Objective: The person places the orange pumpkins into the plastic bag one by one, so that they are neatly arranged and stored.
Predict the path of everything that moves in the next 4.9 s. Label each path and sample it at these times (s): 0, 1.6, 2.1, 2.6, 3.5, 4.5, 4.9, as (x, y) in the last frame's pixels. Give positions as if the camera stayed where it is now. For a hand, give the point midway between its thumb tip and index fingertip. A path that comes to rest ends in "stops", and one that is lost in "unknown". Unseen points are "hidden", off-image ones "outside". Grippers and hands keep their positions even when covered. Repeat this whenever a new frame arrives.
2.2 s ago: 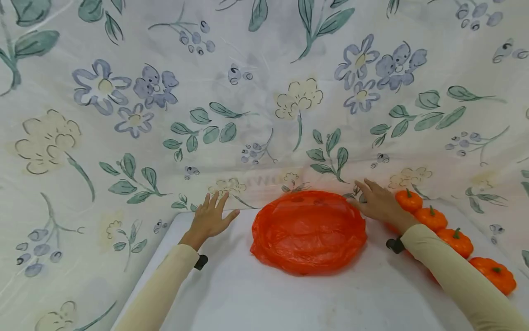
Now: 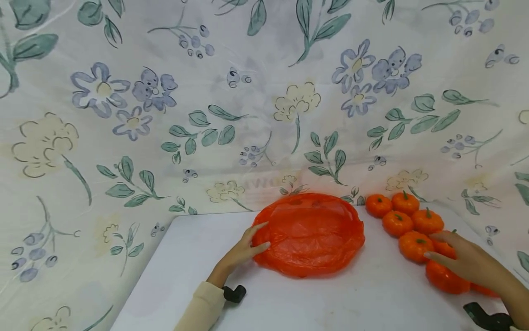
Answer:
small orange pumpkin: (446, 277) hidden (444, 273) (438, 265) (345, 222) (297, 216) (289, 215)

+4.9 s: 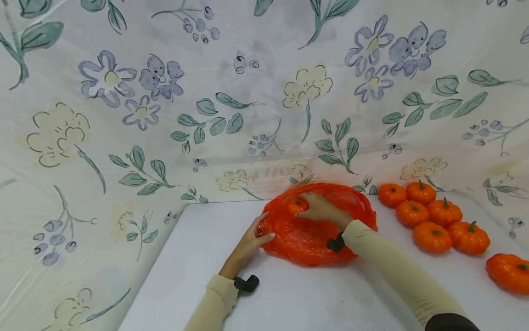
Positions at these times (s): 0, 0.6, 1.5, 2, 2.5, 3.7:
right hand: (283, 205) (281, 199) (281, 199) (284, 202) (295, 206) (335, 219)

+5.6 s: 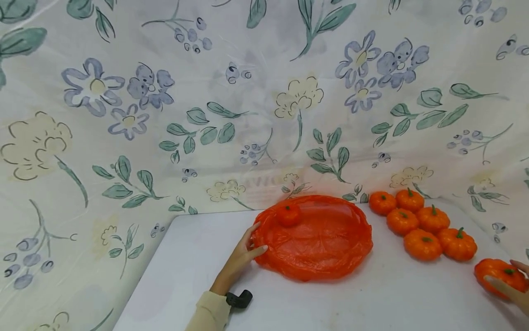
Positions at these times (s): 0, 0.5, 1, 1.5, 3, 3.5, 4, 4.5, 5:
small orange pumpkin: hidden hidden hidden (475, 251) (336, 208) (299, 214) (281, 228) (280, 234) (278, 233)

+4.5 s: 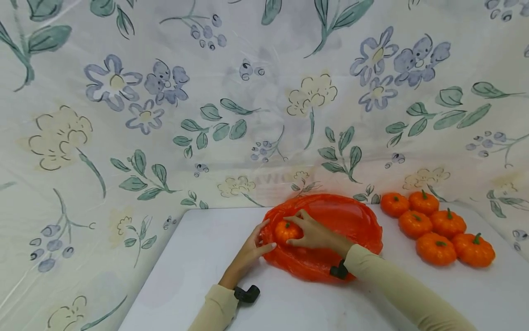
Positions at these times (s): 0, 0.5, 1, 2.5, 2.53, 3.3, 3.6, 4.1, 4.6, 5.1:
right hand: (271, 229) (272, 228) (271, 228) (364, 223) (368, 224) (421, 239) (420, 246) stops

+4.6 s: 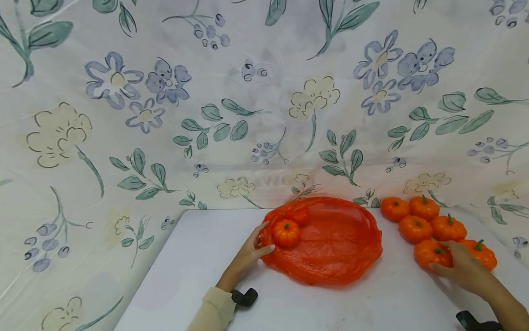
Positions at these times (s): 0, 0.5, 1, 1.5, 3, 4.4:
small orange pumpkin: (433, 256) (433, 255) (434, 255) (421, 244) (326, 213) (324, 220)
right hand: (417, 254) (418, 253) (418, 253) (404, 241) (311, 211) (312, 215)

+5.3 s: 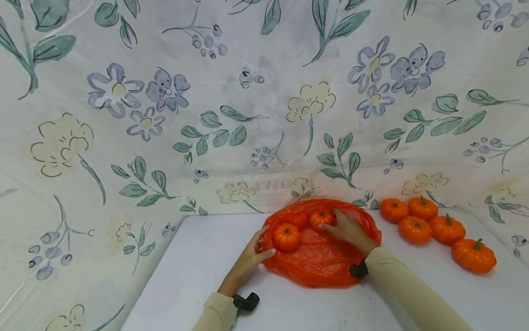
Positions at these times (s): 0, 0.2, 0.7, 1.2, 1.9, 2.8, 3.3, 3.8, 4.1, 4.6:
right hand: (311, 217) (311, 217) (311, 218) (312, 218) (321, 222) (416, 222) (468, 235) (462, 248) (463, 249) (467, 246)

